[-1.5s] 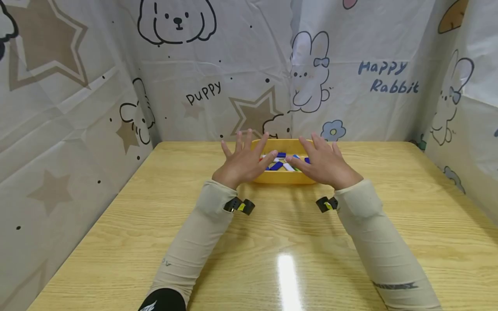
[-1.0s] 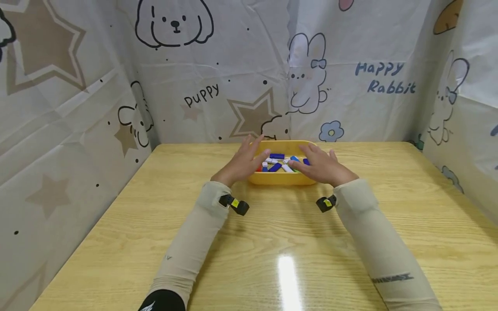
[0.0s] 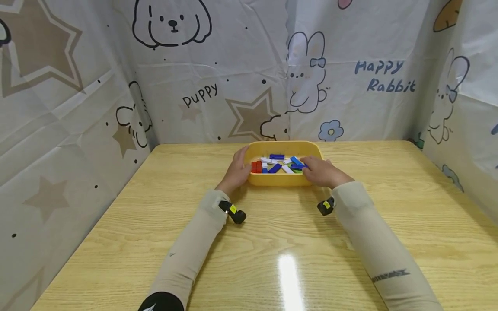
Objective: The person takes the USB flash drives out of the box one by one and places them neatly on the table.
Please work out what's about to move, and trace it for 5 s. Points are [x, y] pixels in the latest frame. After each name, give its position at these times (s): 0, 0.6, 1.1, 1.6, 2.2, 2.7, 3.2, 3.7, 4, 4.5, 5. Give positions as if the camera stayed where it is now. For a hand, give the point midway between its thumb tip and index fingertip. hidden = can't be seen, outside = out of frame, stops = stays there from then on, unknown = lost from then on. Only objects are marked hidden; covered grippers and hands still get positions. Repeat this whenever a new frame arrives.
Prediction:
dark blue USB flash drive: [297, 167] [297, 167] [297, 167] [295, 175] [299, 172] [302, 162] [295, 170] [286, 195] [284, 212] [283, 218] [282, 219]
left hand: [244, 154] [244, 164] stops
right hand: [294, 163] [294, 174] [290, 179] [295, 181] [294, 171] [296, 160] [289, 167] [279, 191] [275, 206] [275, 211] [274, 214]

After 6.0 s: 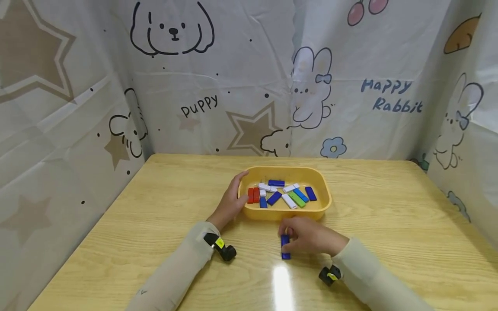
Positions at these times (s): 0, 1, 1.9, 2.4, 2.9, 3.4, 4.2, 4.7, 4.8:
green USB flash drive: [296, 200] [296, 200] [300, 194] [299, 194] [297, 193] [296, 195] [302, 215] [297, 236] [297, 238]
right hand: [275, 239] [283, 196] [292, 192] [291, 192] [286, 193] [287, 194] [294, 212] [287, 235] [286, 238]

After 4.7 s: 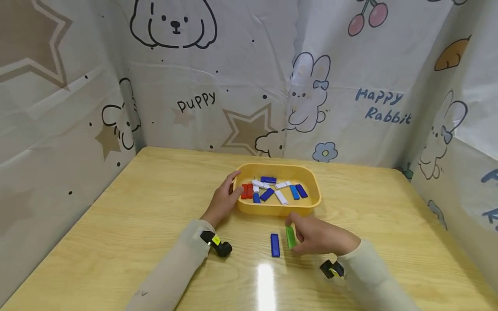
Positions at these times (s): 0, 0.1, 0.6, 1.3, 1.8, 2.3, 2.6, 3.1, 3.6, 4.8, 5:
white USB flash drive: [281, 197] [281, 197] [281, 197] [281, 197] [281, 197] [281, 197] [281, 197] [282, 196] [280, 197] [293, 176] [296, 176]
right hand: [281, 235] [281, 237] [277, 244] [279, 241] [283, 208] [275, 192] [275, 190] [278, 199] [279, 201] [284, 174] [286, 174]

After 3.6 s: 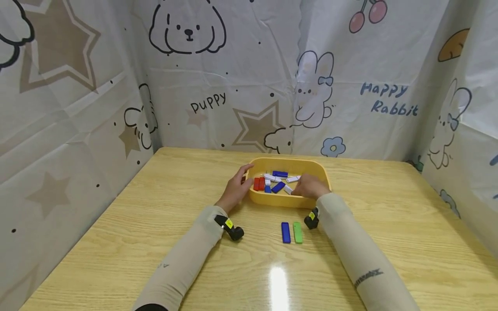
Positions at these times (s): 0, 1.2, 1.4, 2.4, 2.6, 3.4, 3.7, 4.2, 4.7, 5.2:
white USB flash drive: [289, 189] [300, 168] [303, 168] [296, 173] [293, 181] [275, 224] [274, 230] stops
right hand: [288, 193] [292, 166] [294, 167] [287, 172] [285, 182] [265, 226] [265, 231] stops

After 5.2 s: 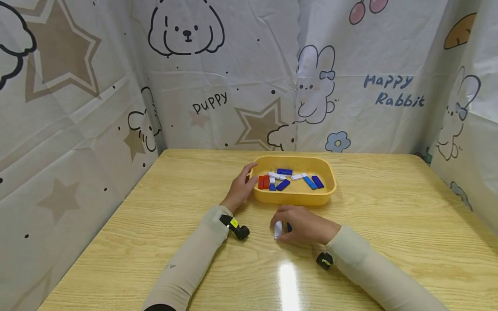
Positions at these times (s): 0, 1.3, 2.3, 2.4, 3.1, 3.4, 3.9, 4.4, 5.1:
dark blue USB flash drive: [317, 181] [317, 181] [317, 181] [317, 181] [316, 183] [316, 185] [315, 182] [312, 180] [314, 172]
right hand: [268, 231] [289, 191] [303, 183] [302, 182] [306, 183] [305, 184] [302, 184] [301, 180] [301, 174]

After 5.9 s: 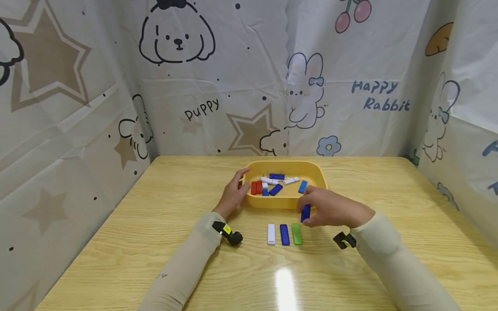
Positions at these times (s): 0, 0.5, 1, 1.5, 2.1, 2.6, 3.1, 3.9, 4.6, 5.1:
dark blue USB flash drive: [306, 213] [309, 227] [309, 231] stops
right hand: [294, 217] [299, 231] [298, 230] [296, 232] [295, 232] [295, 227] [290, 200] [291, 185] [290, 188] [291, 191]

